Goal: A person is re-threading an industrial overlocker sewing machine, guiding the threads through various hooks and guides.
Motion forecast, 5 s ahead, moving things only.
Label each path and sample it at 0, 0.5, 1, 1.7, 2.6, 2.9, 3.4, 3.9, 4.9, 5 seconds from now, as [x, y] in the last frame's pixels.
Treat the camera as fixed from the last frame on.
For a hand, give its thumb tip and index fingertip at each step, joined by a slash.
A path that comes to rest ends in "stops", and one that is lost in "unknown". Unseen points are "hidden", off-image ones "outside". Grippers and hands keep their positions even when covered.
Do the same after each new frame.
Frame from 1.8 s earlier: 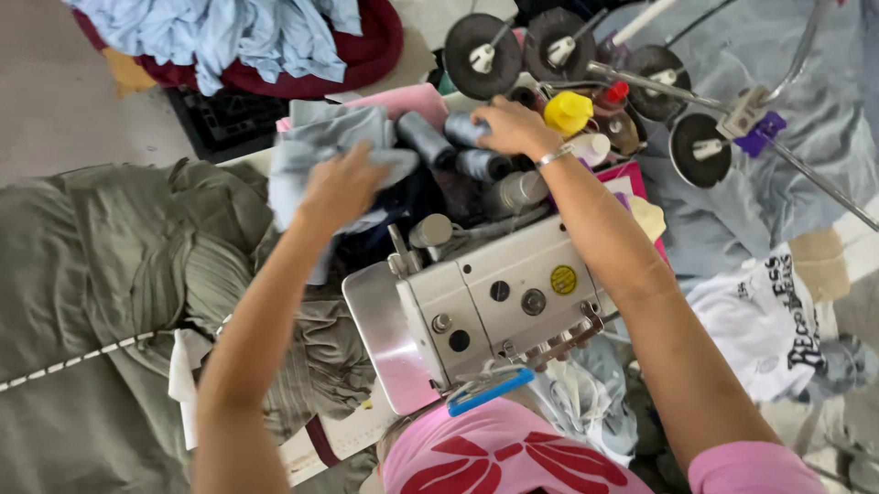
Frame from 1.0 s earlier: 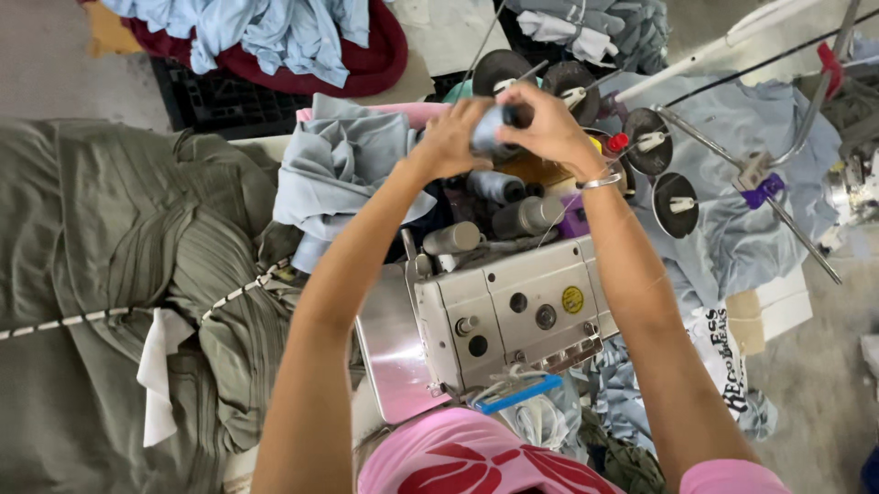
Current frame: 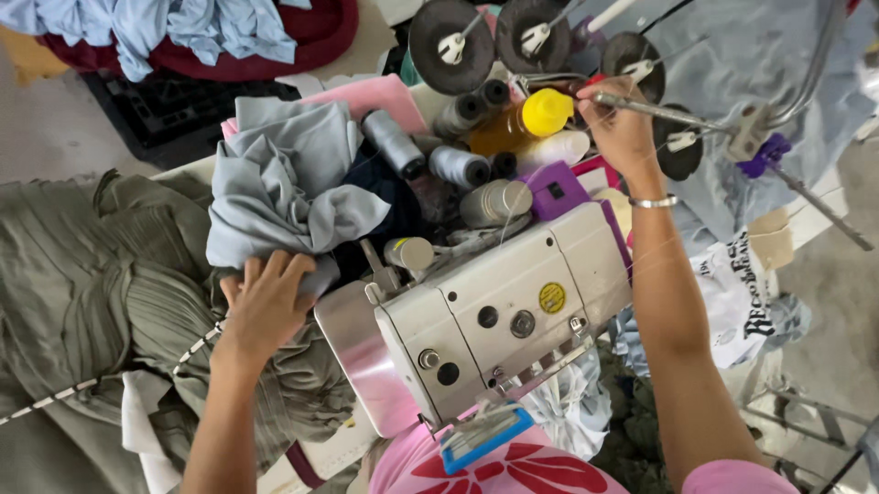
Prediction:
light blue thread cone: [316, 277] hidden hidden hidden [287, 288] stops
light blue thread cone: [459, 167] [453, 165] [482, 125] [438, 190] [438, 204] [429, 198] [419, 200] [416, 203] [431, 197] [431, 195]
grey-green thread cone: [488, 97] [488, 97] [488, 97] [488, 97] [488, 97] [488, 97] [488, 97] [483, 96] [640, 123] [744, 149]
left hand: [318, 303]/[314, 275] [367, 220]/[366, 217] [404, 222]/[404, 216] [414, 185]/[427, 161] [467, 176]/[465, 128] [434, 216]/[435, 185] [438, 205]/[434, 187] [433, 208]/[433, 191] [434, 200]/[438, 185] [432, 201]/[435, 185]
right hand: [576, 108]/[574, 107] [469, 190]/[460, 164] [505, 125]/[488, 109] [457, 184]/[440, 177] [499, 181]/[491, 165] [493, 187]/[477, 166] [491, 177]/[468, 144] [455, 139]/[453, 104] [668, 146]/[708, 115] [733, 158]/[797, 137]

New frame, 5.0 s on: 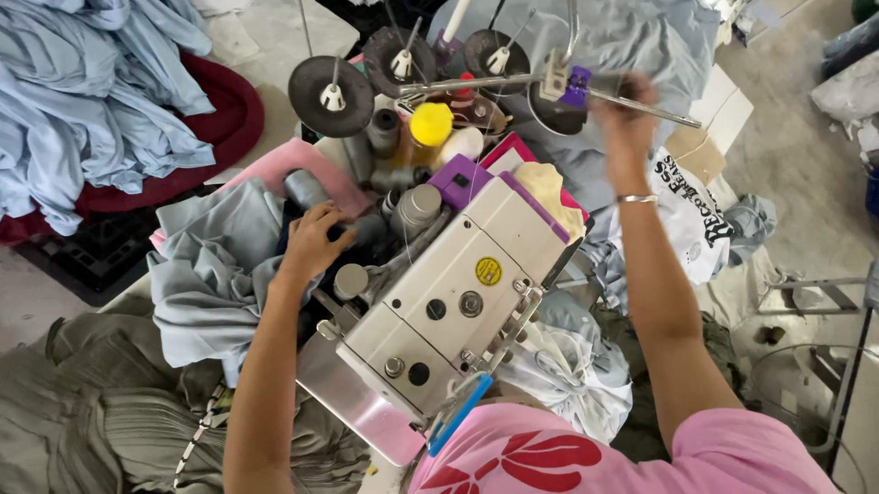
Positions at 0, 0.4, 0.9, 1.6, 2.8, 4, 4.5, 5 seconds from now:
grey-green thread cone: [597, 91] [627, 45] [592, 79] [578, 90] stops
grey-green thread cone: [356, 156] [356, 156] [351, 148] [340, 160] outside outside outside outside
left hand: [361, 234]/[360, 220] [357, 233]/[356, 219] [362, 171]/[344, 144] [368, 169]/[329, 148] outside outside outside outside
right hand: [585, 101]/[620, 66] [632, 29]/outside [579, 86]/[580, 61] [581, 159]/[574, 158] [129, 388]/[128, 398] [292, 483]/[301, 489] outside [220, 493]/outside

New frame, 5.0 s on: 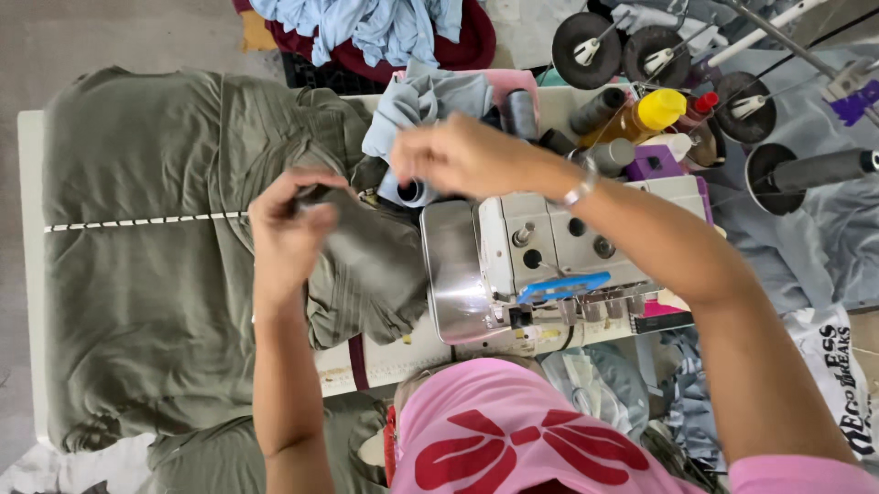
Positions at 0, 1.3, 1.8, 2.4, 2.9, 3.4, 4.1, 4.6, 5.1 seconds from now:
pale blue-grey cloth: [426, 110] [426, 110] [426, 110] [420, 115] [403, 106] [380, 114] [407, 114] stops
navy cloth: [487, 129] [487, 129] [487, 129] [487, 129] [477, 122] [456, 108] [474, 150] stops
grey-green thread cone: [360, 244] [242, 255] [206, 299] stops
grey-green thread cone: [596, 111] [596, 111] [596, 111] [596, 111] [596, 111] [596, 111] [594, 110] [594, 112] [567, 97]
left hand: [332, 224]/[332, 186] [199, 232]/[212, 229] [384, 146]/[382, 116] [443, 115]/[450, 94] [472, 151]/[487, 126] [442, 116]/[461, 79] [549, 122]/[553, 126] [565, 130]/[578, 122] [544, 68]/[551, 53]
right hand: [397, 184]/[398, 198] [536, 186]/[524, 180] [801, 260]/[805, 246] [632, 143]/[625, 138] [515, 170]/[495, 157] [529, 168]/[514, 162] [602, 95]/[591, 96] [616, 95]/[618, 90] [677, 131]/[671, 125]

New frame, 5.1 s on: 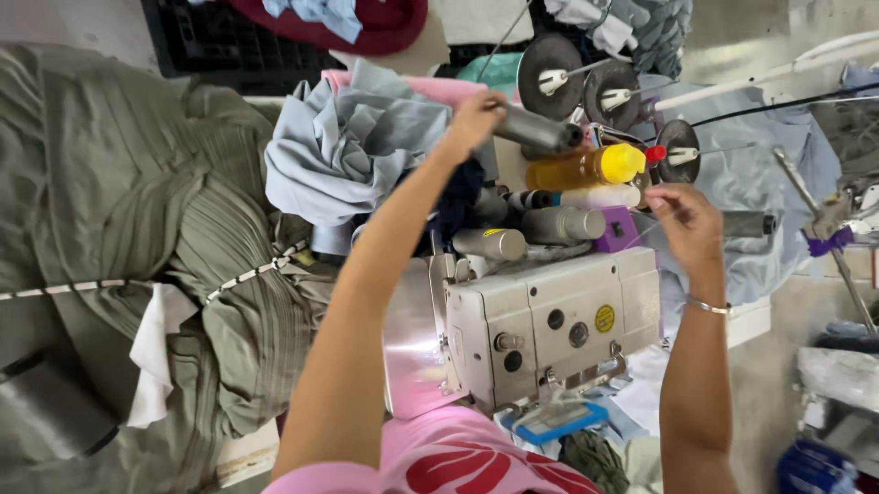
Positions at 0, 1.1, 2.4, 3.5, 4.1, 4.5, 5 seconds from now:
grey-green thread cone: [58, 406] [58, 406] [71, 361] [281, 251] [306, 218] [328, 207] [399, 165]
grey-green thread cone: [533, 130] [251, 209] [333, 276] stops
grey-green thread cone: hidden hidden [550, 150] [665, 116] [835, 160] [750, 143] [716, 152]
left hand: [521, 105]/[530, 89] [191, 166]/[193, 168] [48, 377]/[48, 384] [309, 269]/[270, 253] [337, 240]/[293, 211] [355, 233]/[314, 206] [440, 208]/[407, 158]
right hand: [651, 202]/[646, 195] [551, 154]/[575, 127] [543, 176]/[534, 135] [659, 157]/[702, 124] [860, 162]/outside [751, 129]/[796, 122] [599, 169]/[604, 130]

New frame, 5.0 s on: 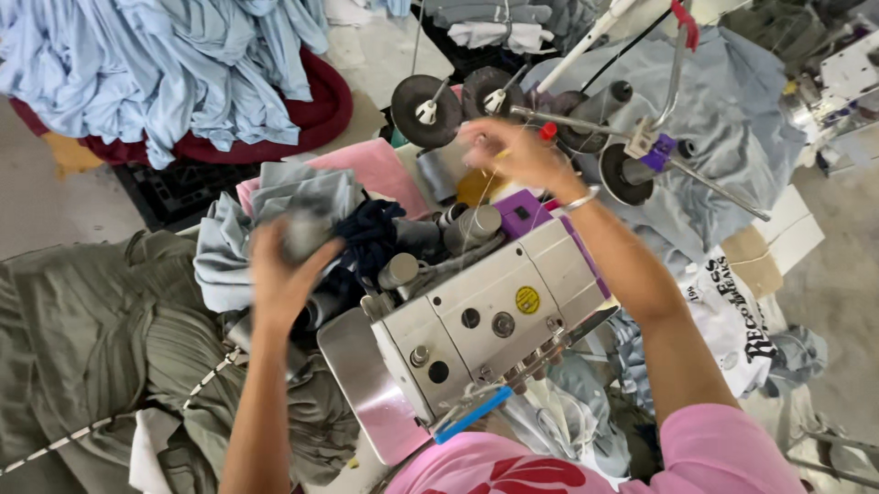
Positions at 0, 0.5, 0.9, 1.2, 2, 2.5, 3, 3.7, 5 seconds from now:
light blue thread cone: [319, 305] [319, 305] [319, 305] [319, 305] [319, 305] [319, 305] [319, 305] [312, 313] [270, 305]
grey-green thread cone: [302, 236] [530, 52] [495, 102] [532, 57] [477, 115] [499, 92] stops
grey-green thread cone: [268, 346] [268, 346] [268, 346] [268, 346] [253, 341] [295, 247] [365, 173] [432, 101] [432, 101]
left hand: [341, 258]/[300, 229] [345, 229]/[328, 203] [275, 290]/[269, 274] [242, 317]/[240, 307] [285, 354]/[241, 354] [307, 287]/[282, 273] [303, 290]/[304, 284] [306, 318]/[310, 313] [249, 330]/[226, 309]
right hand: [478, 169]/[465, 137] [513, 49]/[538, 12] [471, 97]/[482, 59] [518, 45]/[527, 19] [452, 125]/[442, 117] [351, 250]/[301, 259] unknown

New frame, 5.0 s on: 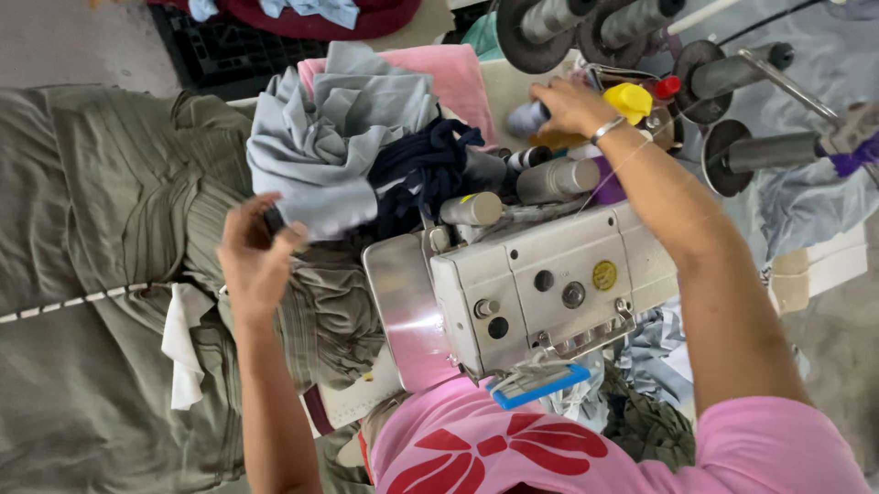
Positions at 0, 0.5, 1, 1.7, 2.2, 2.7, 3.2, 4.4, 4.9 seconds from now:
navy cloth: [423, 165] [423, 165] [423, 165] [434, 155] [430, 156] [435, 160] [438, 154] [410, 169] [410, 169]
light blue thread cone: [327, 210] [449, 117] [509, 136] [510, 126] stops
light blue thread cone: [529, 118] [538, 114] [547, 110] [543, 108] stops
light blue thread cone: hidden hidden hidden hidden hidden hidden hidden [328, 223] [310, 247]
left hand: [305, 233]/[282, 203] [412, 127]/[411, 116] [433, 120]/[439, 107] [419, 150]/[439, 117] [436, 154]/[449, 139] [472, 158]/[449, 158] [429, 165]/[425, 147] [345, 228]/[310, 188] [299, 254]/[297, 211]
right hand: [539, 141]/[533, 107] [509, 141]/[491, 80] [522, 170]/[500, 142] [547, 111]/[531, 88] [676, 110]/[657, 115] [654, 212]/[663, 218] [626, 203]/[613, 197] [640, 230]/[636, 217] [690, 209]/[687, 202]

